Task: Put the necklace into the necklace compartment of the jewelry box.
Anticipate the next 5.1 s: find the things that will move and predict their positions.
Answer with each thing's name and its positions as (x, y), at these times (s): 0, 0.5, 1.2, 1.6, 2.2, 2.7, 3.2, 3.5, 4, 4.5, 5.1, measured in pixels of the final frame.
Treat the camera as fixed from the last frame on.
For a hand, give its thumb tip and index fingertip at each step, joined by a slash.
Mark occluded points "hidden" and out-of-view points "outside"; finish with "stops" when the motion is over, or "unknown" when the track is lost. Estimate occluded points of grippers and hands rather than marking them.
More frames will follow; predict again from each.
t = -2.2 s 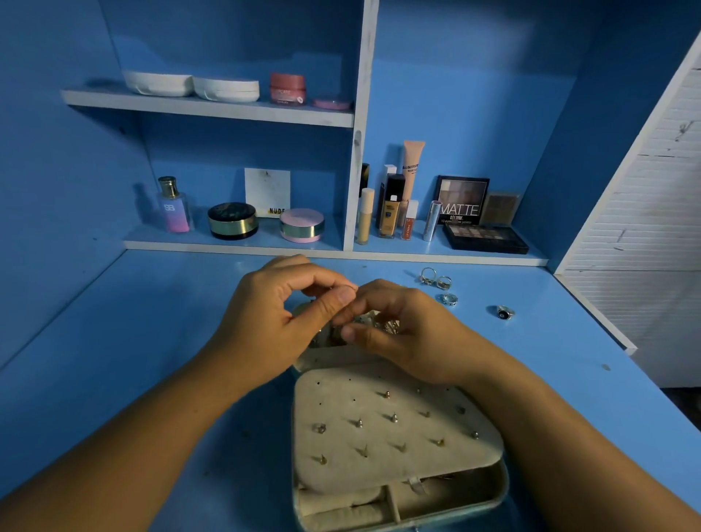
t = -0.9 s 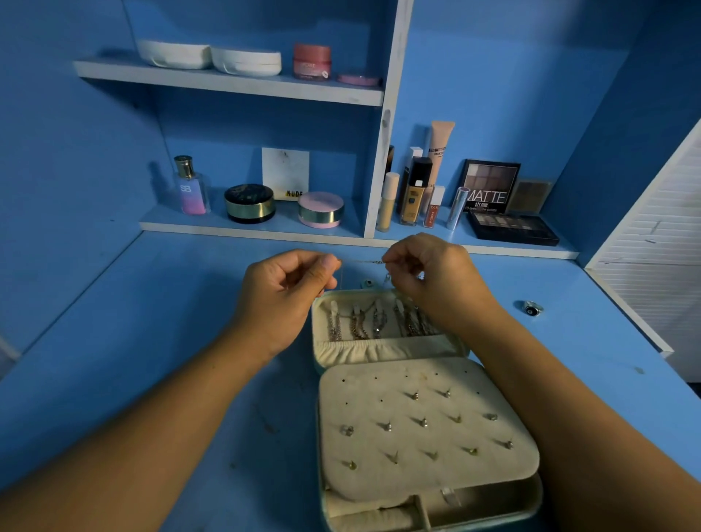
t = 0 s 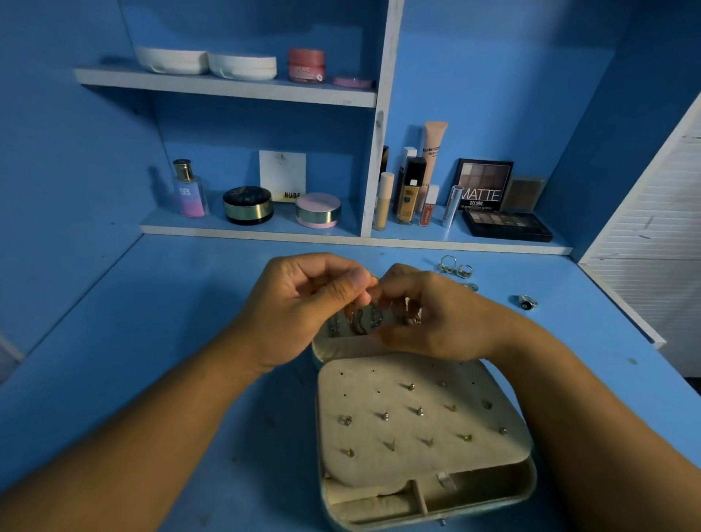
thin chain necklace: (374, 287) (385, 285) (383, 303) (375, 306) (372, 309) (371, 314) (374, 315) (376, 316) (384, 299) (379, 288) (377, 282)
teal jewelry box: (414, 403) (414, 403) (414, 403) (414, 403) (414, 403) (414, 403) (414, 403) (415, 401) (414, 394) (409, 387) (405, 383)
left hand: (368, 276)/(380, 284) (358, 282)/(365, 291) (385, 323)/(381, 321) (368, 309)/(368, 313) (360, 302)/(361, 309) (358, 310)/(352, 321) (375, 319)/(377, 319) (327, 298)/(320, 288) (329, 267)/(341, 245) (314, 251)/(324, 228) (310, 251)/(321, 230)
right hand: (369, 334)/(354, 312) (412, 282)/(404, 292) (391, 275)/(388, 284) (377, 285)/(375, 289) (370, 281)/(382, 278) (376, 291)/(378, 289) (372, 332)/(365, 326) (384, 311)/(376, 315) (392, 310)/(384, 309) (384, 332)/(389, 322) (382, 321)/(378, 309)

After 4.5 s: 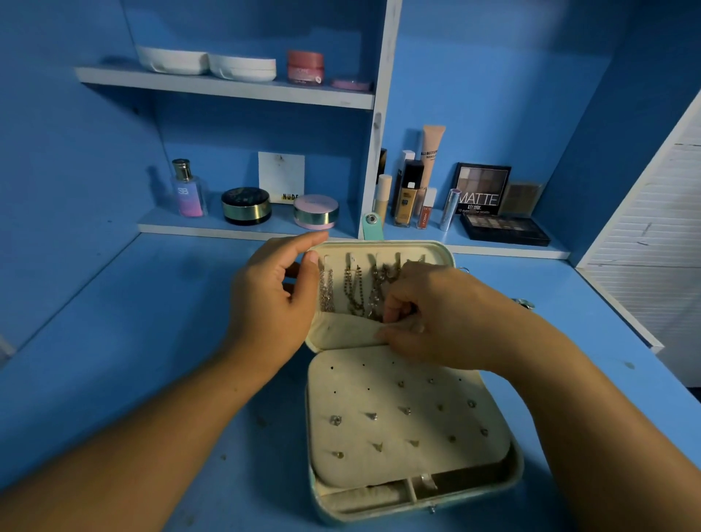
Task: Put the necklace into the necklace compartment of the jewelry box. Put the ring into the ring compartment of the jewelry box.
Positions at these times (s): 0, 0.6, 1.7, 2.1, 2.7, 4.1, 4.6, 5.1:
thin chain necklace: (375, 287) (372, 282) (359, 309) hidden hidden hidden hidden hidden
teal jewelry box: (403, 386) (399, 383) (395, 394) (391, 380) (387, 383) (474, 391) (470, 391) (465, 391)
left hand: (309, 249)/(320, 227) (306, 250)/(317, 229) (301, 293)/(317, 289) (304, 290)/(303, 310) (308, 322)/(318, 317) (379, 373)/(360, 320) (387, 359)/(364, 304) (389, 288)/(390, 266)
right hand: (378, 331)/(384, 321) (377, 320)/(373, 309) (479, 373)/(441, 330) (453, 313)/(445, 341) (423, 320)/(424, 288) (589, 393)/(577, 358) (516, 369)/(525, 305) (491, 291)/(483, 280)

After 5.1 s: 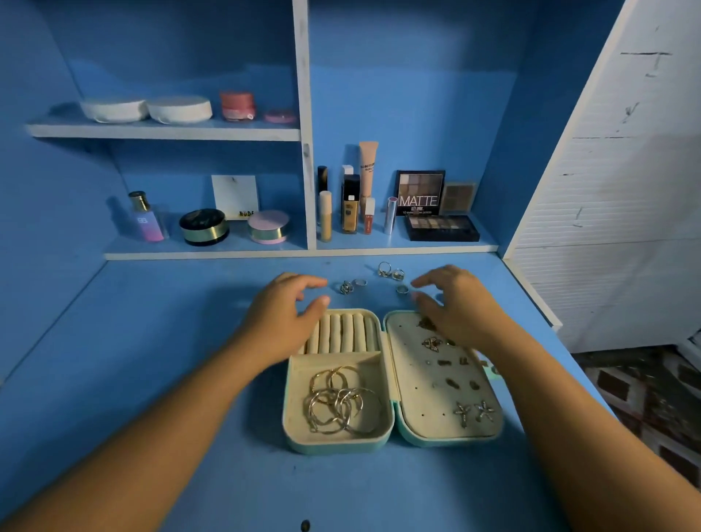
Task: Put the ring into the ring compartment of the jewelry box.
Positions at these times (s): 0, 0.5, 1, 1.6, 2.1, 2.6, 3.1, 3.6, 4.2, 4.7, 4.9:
teal jewelry box: (389, 380) (389, 380) (389, 380) (388, 380) (338, 394) (355, 396) (365, 393) stops
large ornate silver ring: (345, 287) (347, 289) (335, 297) (333, 300) (278, 345) (279, 385) (305, 381) (305, 380) (307, 389) (315, 392) (315, 390)
silver ring with red stone: (398, 274) (397, 271) (426, 303) (477, 358) (411, 295) (403, 321) (394, 349) (404, 349) (412, 352) (409, 353) (407, 355)
left hand: (325, 298)/(327, 278) (347, 285)/(351, 285) (330, 293)/(334, 298) (326, 294)/(330, 302) (273, 340)/(277, 351) (269, 374)/(276, 388) (296, 371)/(306, 379) (294, 368)/(306, 374) (298, 368)/(308, 383) (308, 377)/(309, 386) (311, 378)/(310, 362)
right hand: (413, 292)/(410, 282) (397, 267)/(402, 273) (411, 292)/(420, 310) (461, 357)/(467, 373) (396, 304)/(404, 311) (373, 295)/(380, 303) (391, 367)/(388, 359) (393, 363)/(407, 353) (396, 367)/(405, 340) (397, 369)/(401, 342) (395, 370)/(397, 346)

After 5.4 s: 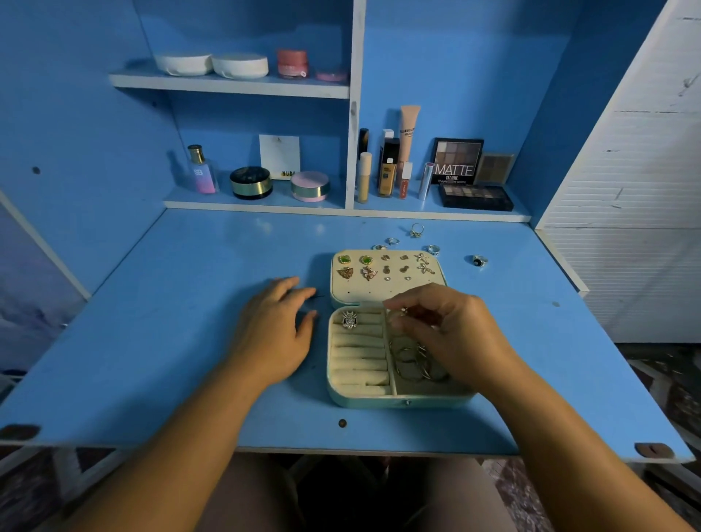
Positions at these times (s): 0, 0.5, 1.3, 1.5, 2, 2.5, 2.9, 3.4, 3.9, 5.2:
silver ring with red stone: (394, 315) (372, 327) stops
wide silver band ring: (432, 249) (432, 249) (432, 249) (432, 249) (431, 246) (450, 266) (458, 262) (451, 264) (450, 264) hidden
left hand: (311, 313)/(310, 290) (313, 310)/(309, 291) (314, 313)/(311, 291) (312, 312)/(311, 291) (314, 309)/(312, 287) (309, 300)/(312, 284) (383, 229)/(380, 232) (403, 245)/(392, 237) (397, 239)/(384, 240) (363, 339)/(363, 340)
right hand: (393, 320)/(384, 306) (373, 332)/(364, 323) (366, 329)/(356, 328) (376, 310)/(366, 305) (432, 250)/(423, 247) (443, 268)/(441, 257) (453, 262)/(456, 260) (448, 265)/(451, 263) (447, 266)/(450, 263) (451, 270)/(456, 268)

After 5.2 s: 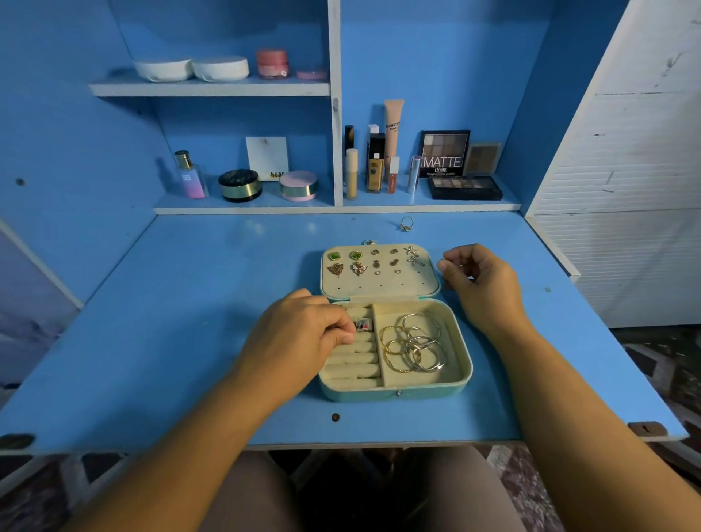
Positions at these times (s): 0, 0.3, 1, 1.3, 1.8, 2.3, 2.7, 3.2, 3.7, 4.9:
wide silver band ring: hidden hidden (371, 321) (357, 345) (356, 348) (356, 349) (357, 350) (362, 349) stops
silver ring with black stone: (463, 251) (463, 251) (463, 251) (463, 251) (463, 251) (463, 251) (463, 251) (469, 248) (456, 261) (451, 261)
silver flower ring: (405, 225) (405, 225) (405, 225) (405, 225) (405, 225) (405, 225) (405, 225) (405, 225) (405, 225) (384, 213)
left hand: (354, 333)/(353, 333) (338, 332)/(350, 324) (306, 311)/(296, 286) (304, 312)/(296, 286) (303, 312)/(296, 287) (303, 313)/(295, 290) (302, 310)/(296, 287) (302, 307)/(297, 287) (301, 307)/(298, 288) (387, 218)/(380, 216)
right hand: (440, 260)/(444, 258) (439, 260)/(444, 257) (371, 324)/(369, 317) (360, 347)/(353, 338) (357, 352)/(356, 347) (365, 364)/(361, 360) (357, 349)/(352, 344) (467, 247)/(465, 242) (454, 258)/(455, 249) (452, 259)/(450, 250)

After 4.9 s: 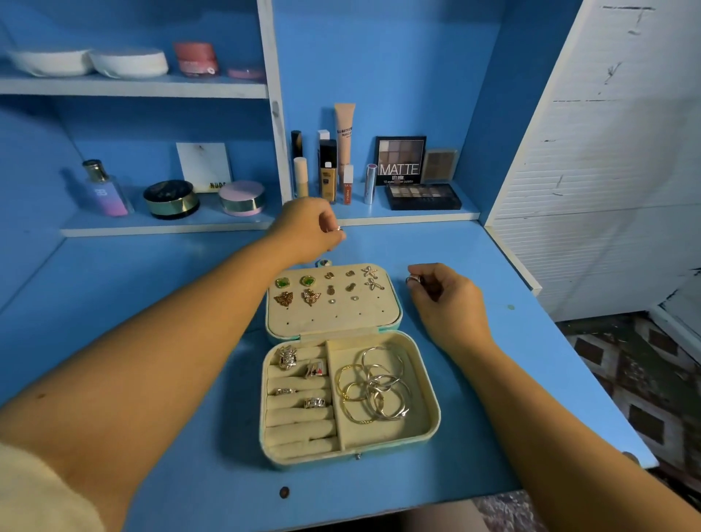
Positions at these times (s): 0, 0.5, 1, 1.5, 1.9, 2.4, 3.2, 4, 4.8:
silver ring with black stone: (413, 281) (411, 284) (412, 289) (414, 288) (414, 288) (417, 287) (413, 284) (310, 448) hidden
silver flower ring: (338, 229) (273, 360) (278, 381) (284, 403) (288, 422) stops
left hand: (342, 235)/(334, 233) (266, 358)/(284, 353) (296, 401)/(283, 418) (321, 414)/(300, 404) (280, 432)/(303, 393) (295, 434)/(309, 403) (247, 331)/(240, 303) (249, 339)/(240, 306) (246, 341)/(239, 308)
right hand: (414, 279)/(411, 268) (413, 282)/(410, 271) (412, 284)/(409, 275) (414, 282)/(411, 274) (412, 283)/(411, 274) (415, 281)/(412, 273) (418, 278)/(413, 264) (321, 447)/(307, 433) (304, 440)/(296, 424)

